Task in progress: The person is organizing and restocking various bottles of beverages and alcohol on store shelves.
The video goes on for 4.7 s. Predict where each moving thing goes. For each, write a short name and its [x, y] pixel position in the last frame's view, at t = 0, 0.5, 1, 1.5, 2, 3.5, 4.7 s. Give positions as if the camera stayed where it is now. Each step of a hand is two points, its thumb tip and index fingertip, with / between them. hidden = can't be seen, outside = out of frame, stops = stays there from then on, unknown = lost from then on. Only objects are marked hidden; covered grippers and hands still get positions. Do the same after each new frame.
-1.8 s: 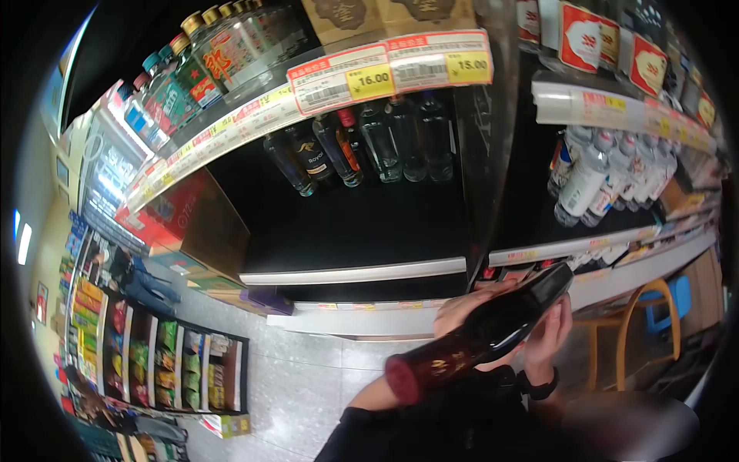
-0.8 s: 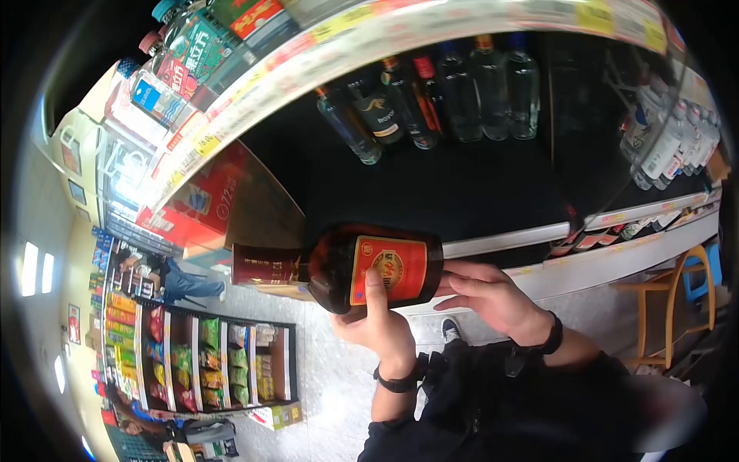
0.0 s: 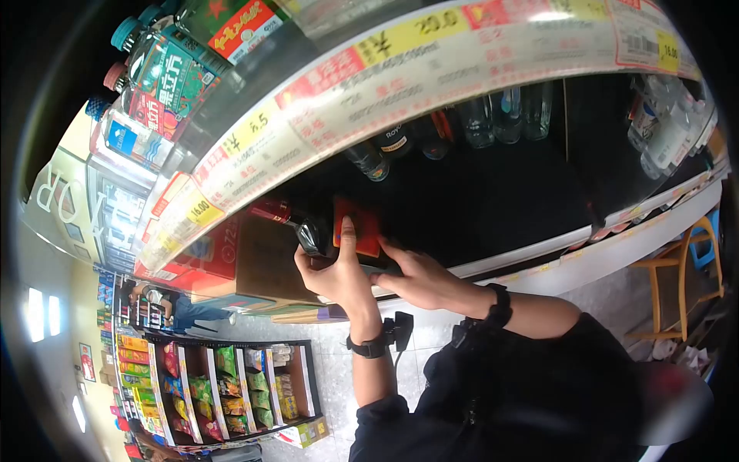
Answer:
large dark liquor bottle with red label: [335, 229] [335, 231] [334, 225] [329, 175] hidden hidden hidden
left hand: [344, 220]/[319, 227] [355, 218]/[322, 226] [359, 249]/[343, 242] [335, 193]/[319, 191] [338, 172]/[314, 166] [504, 284]/[496, 310] [665, 259]/[655, 264]
right hand: [371, 281]/[380, 237] [378, 275]/[377, 234] [377, 307]/[372, 246] [348, 241]/[350, 192] [350, 261]/[349, 222] [556, 268]/[552, 267] [670, 241]/[665, 244]

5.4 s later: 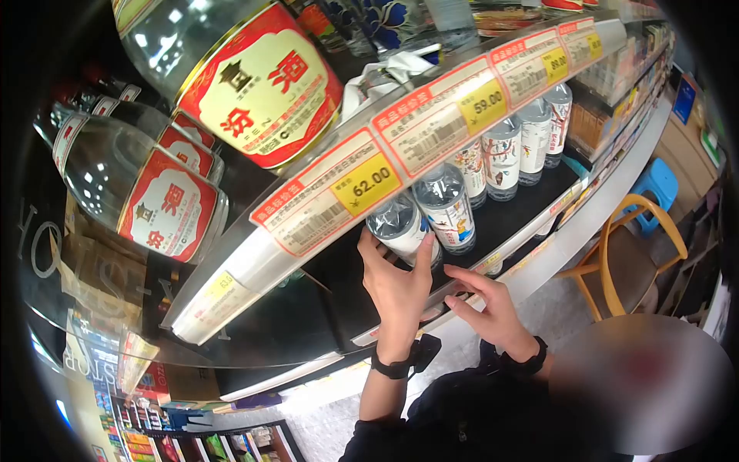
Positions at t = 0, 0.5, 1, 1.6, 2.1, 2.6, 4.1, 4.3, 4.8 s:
clear water bottle with white label and pink cap: [403, 230] [407, 328] [296, 423] [230, 340] [255, 324] [263, 291] [273, 273] stops
left hand: [432, 238]/[372, 222] [422, 357]/[366, 321] [280, 441]/[249, 403] [240, 355]/[214, 337] [256, 344]/[248, 320] [240, 328]/[267, 303] [352, 384]/[361, 376] [393, 359]/[407, 352] [367, 323]/[413, 325]
right hand: [450, 301]/[451, 271] [435, 337]/[449, 275] [323, 437]/[316, 403] [254, 395]/[249, 366] [268, 388]/[265, 353] [267, 355]/[280, 309] [379, 366]/[377, 357] [442, 316]/[447, 302] [437, 234]/[467, 203]

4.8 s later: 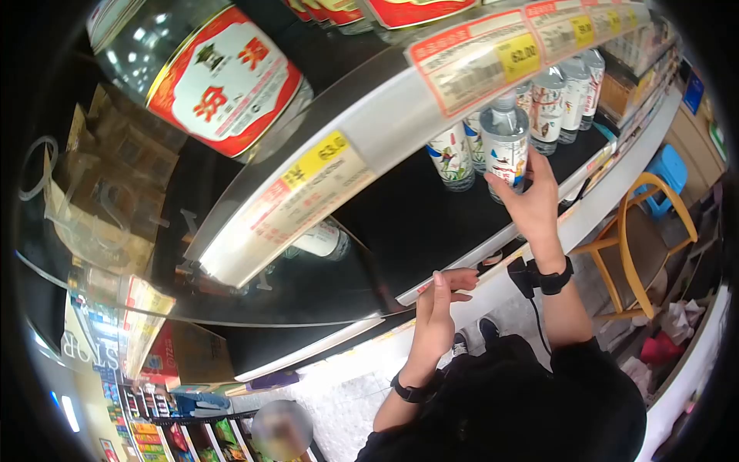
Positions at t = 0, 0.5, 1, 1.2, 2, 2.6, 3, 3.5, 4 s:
clear water bottle with colorful label and pink cap: [505, 147] [550, 216] [467, 360] [388, 394] [278, 312] hidden hidden hidden [283, 247]
left hand: [432, 268]/[473, 273] [482, 350]/[442, 268] [400, 404]/[390, 366] [325, 391]/[324, 381] [258, 360]/[257, 324] [247, 333]/[270, 298] [259, 296]/[279, 269] [259, 282]/[273, 256] [292, 345]/[301, 336]
right hand: [495, 177]/[522, 148] [525, 281]/[566, 213] [445, 415]/[416, 347] [368, 426]/[338, 371] [276, 330]/[278, 305] [278, 334]/[294, 297] [277, 296]/[288, 256] [281, 296]/[303, 251] [315, 353]/[314, 336]

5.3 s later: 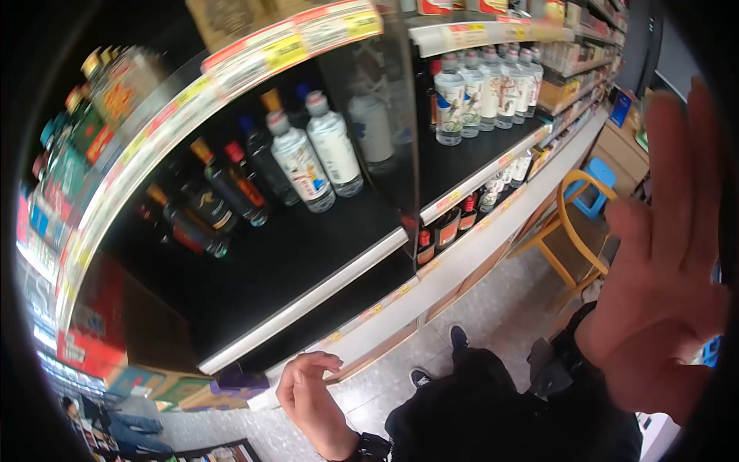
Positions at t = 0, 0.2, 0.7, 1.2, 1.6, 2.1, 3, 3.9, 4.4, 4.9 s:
clear water bottle with bird label and pink cap: [449, 102] [449, 102] [449, 102] [449, 102] [452, 109] [457, 118] [526, 173] [284, 234] hidden hidden
left hand: [295, 368]/[320, 351] [343, 327]/[363, 315] [489, 167]/[492, 171] [463, 110]/[436, 111] [463, 103]/[446, 102] [453, 111]/[440, 113] [533, 209]/[502, 173] [278, 291]/[252, 269] [261, 252]/[267, 249] [253, 324]/[263, 310]

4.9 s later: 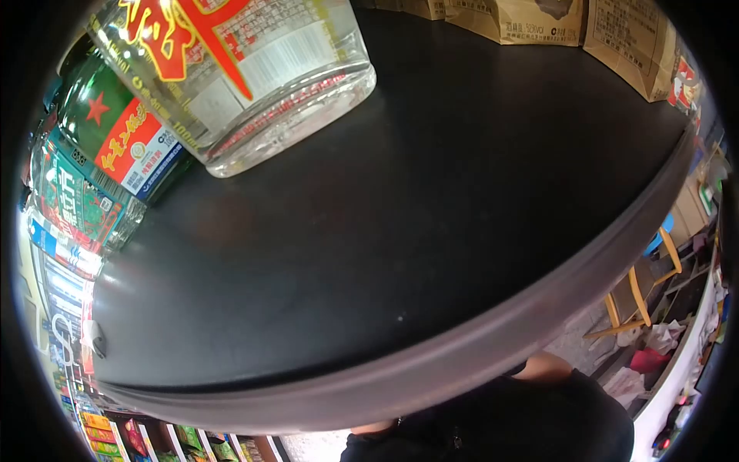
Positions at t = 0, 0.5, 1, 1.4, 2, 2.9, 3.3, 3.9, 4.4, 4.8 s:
small dark liquor bottle with red cap and label: [584, 136] [584, 136] [584, 136] [584, 136] [584, 136] hidden hidden [622, 193] [634, 265] [617, 318]
left hand: [375, 372]/[379, 348] [416, 264]/[409, 240] [581, 302]/[577, 298] [631, 295]/[628, 295] [619, 247]/[614, 248] [592, 133]/[584, 122] [591, 146]/[582, 135] [632, 198]/[611, 186] [650, 287]/[640, 260] [628, 344]/[619, 315]
right hand: [426, 298]/[424, 287] [441, 284]/[442, 246] [587, 318]/[580, 296] [624, 296]/[617, 284] [617, 256]/[611, 250] [633, 183]/[627, 179] [630, 187]/[623, 182] [639, 199]/[621, 191] [641, 269]/[629, 264] [604, 330]/[599, 312]

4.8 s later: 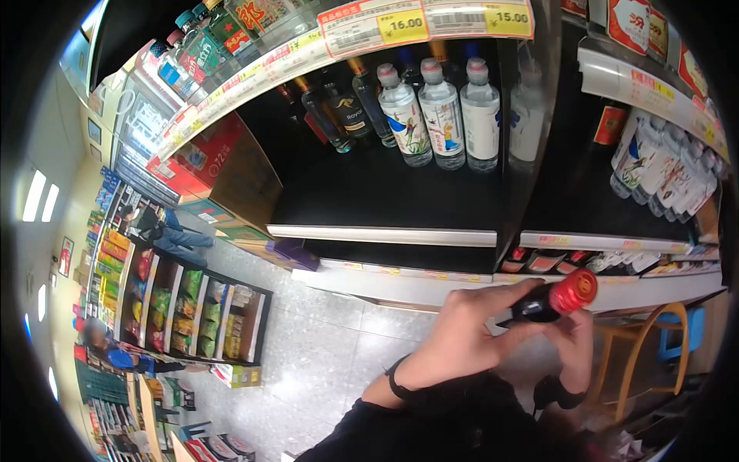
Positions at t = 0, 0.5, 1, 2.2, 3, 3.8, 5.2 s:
small dark liquor bottle with red cap and label: [543, 304] [320, 197] [333, 168] hidden hidden [375, 116] hidden
left hand: [528, 326]/[527, 278] [334, 214]/[322, 192] [350, 179]/[338, 164] [362, 161]/[384, 159] [337, 171]/[355, 168] [465, 286]/[474, 293] [624, 133]/[619, 119]
right hand: [535, 324]/[540, 300] [332, 255]/[357, 205] [333, 232]/[345, 193] [358, 189]/[374, 159] [368, 196]/[372, 184] [483, 314]/[491, 302] [643, 227]/[639, 219]

